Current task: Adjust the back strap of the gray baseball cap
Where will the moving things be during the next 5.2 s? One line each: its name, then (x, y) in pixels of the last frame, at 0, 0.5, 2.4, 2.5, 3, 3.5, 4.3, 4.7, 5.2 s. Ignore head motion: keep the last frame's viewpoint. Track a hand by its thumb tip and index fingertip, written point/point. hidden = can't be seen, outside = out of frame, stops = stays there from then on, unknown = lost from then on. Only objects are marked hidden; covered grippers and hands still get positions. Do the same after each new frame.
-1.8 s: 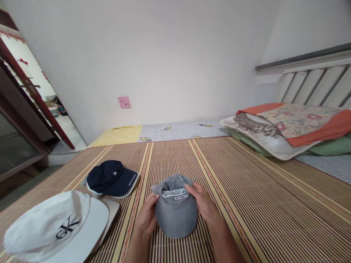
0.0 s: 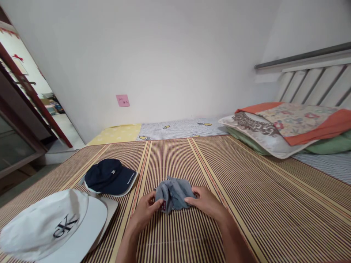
gray baseball cap: (174, 194) (174, 193) (173, 208) stops
left hand: (164, 199)/(166, 200) (168, 199)/(166, 193) (154, 208)/(160, 208) (154, 207)/(158, 208) (160, 215)/(165, 215) (159, 208)/(168, 208) (170, 218)/(168, 214) (168, 207)/(167, 209) (156, 196)/(152, 188)
right hand: (187, 199)/(195, 201) (187, 190)/(187, 190) (179, 207)/(179, 212) (179, 203)/(180, 210) (180, 206)/(177, 207) (177, 208)/(175, 206) (178, 206)/(174, 206) (177, 204)/(174, 208) (186, 188)/(187, 182)

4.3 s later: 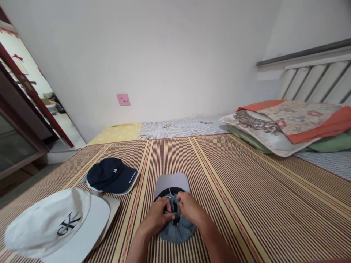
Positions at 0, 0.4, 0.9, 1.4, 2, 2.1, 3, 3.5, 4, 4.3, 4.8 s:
left hand: (172, 216)/(170, 212) (170, 205)/(169, 207) (158, 194)/(154, 187) (158, 202)/(162, 196) (156, 189)/(153, 187) (157, 189)/(157, 189) (171, 218)/(174, 215) (172, 205)/(172, 209) (172, 206)/(172, 209) (172, 205)/(171, 208) (170, 200)/(170, 207)
right hand: (180, 204)/(176, 204) (179, 202)/(176, 206) (188, 187)/(189, 181) (190, 197)/(188, 195) (189, 184)/(189, 181) (188, 182)/(186, 179) (178, 205)/(176, 204) (177, 204)/(177, 205) (173, 193)/(171, 191) (175, 191)/(174, 191) (174, 190)/(173, 194)

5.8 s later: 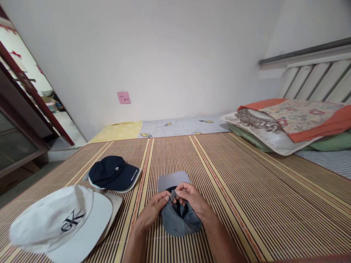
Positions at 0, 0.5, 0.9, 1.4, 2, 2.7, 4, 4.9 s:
left hand: (171, 196)/(175, 203) (171, 195)/(172, 202) (171, 195)/(169, 203) (172, 199)/(170, 206) (171, 201)/(170, 208) (174, 206)/(173, 213) (173, 205)/(169, 206) (172, 206)/(165, 208)
right hand: (175, 191)/(176, 193) (174, 194)/(176, 196) (173, 198)/(176, 198) (174, 196)/(173, 197) (179, 203)/(179, 206) (178, 205)/(181, 207) (176, 204)/(179, 205) (185, 200)/(183, 201)

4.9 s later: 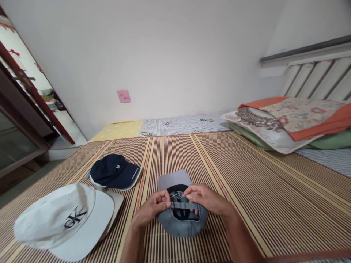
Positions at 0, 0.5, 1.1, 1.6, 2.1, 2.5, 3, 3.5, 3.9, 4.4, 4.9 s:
left hand: (173, 203)/(166, 205) (173, 203)/(169, 206) (172, 204)/(167, 206) (173, 205)/(167, 206) (173, 204)/(168, 206) (173, 201)/(169, 203) (176, 213)/(176, 204) (179, 210)/(180, 207) (182, 211)/(188, 205) (182, 208)/(182, 207) (182, 205)/(181, 206)
right hand: (186, 198)/(184, 199) (179, 214)/(174, 204) (178, 213)/(177, 207) (189, 209)/(185, 204) (187, 203)/(184, 201) (177, 209)/(174, 205) (178, 200)/(171, 198) (180, 200)/(176, 200) (182, 200)/(180, 199) (181, 199)/(180, 200) (185, 203)/(184, 201)

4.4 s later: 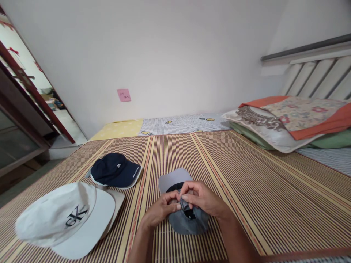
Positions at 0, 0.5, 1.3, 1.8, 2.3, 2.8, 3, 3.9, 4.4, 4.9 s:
left hand: (183, 207)/(184, 205) (184, 203)/(182, 204) (183, 202)/(181, 203) (182, 198)/(180, 203) (180, 196)/(178, 201) (180, 198)/(180, 203) (181, 201)/(180, 203) (182, 200)/(179, 203) (182, 197)/(179, 201) (181, 196)/(178, 199)
right hand: (182, 198)/(181, 198) (186, 202)/(185, 200) (186, 203)/(185, 203) (189, 206)/(184, 202) (189, 205)/(185, 200) (187, 203)/(183, 201) (187, 204)/(183, 202) (186, 202)/(181, 201) stops

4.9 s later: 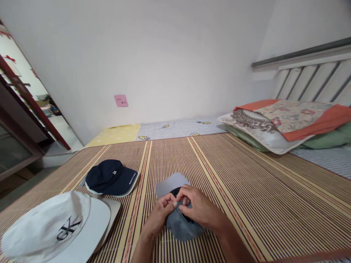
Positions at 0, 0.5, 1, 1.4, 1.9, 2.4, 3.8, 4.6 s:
left hand: (178, 202)/(175, 206) (179, 202)/(180, 201) (181, 203)/(179, 201) (182, 204)/(179, 206) (177, 205)/(178, 205) (185, 222)/(182, 218) (172, 215)/(172, 213) (168, 204)/(169, 205)
right hand: (185, 207)/(179, 205) (185, 209)/(181, 205) (180, 201)/(178, 203) (177, 206)/(175, 209) (186, 203)/(179, 204) (189, 203)/(187, 207) (185, 204)/(187, 209) (193, 189)/(191, 190)

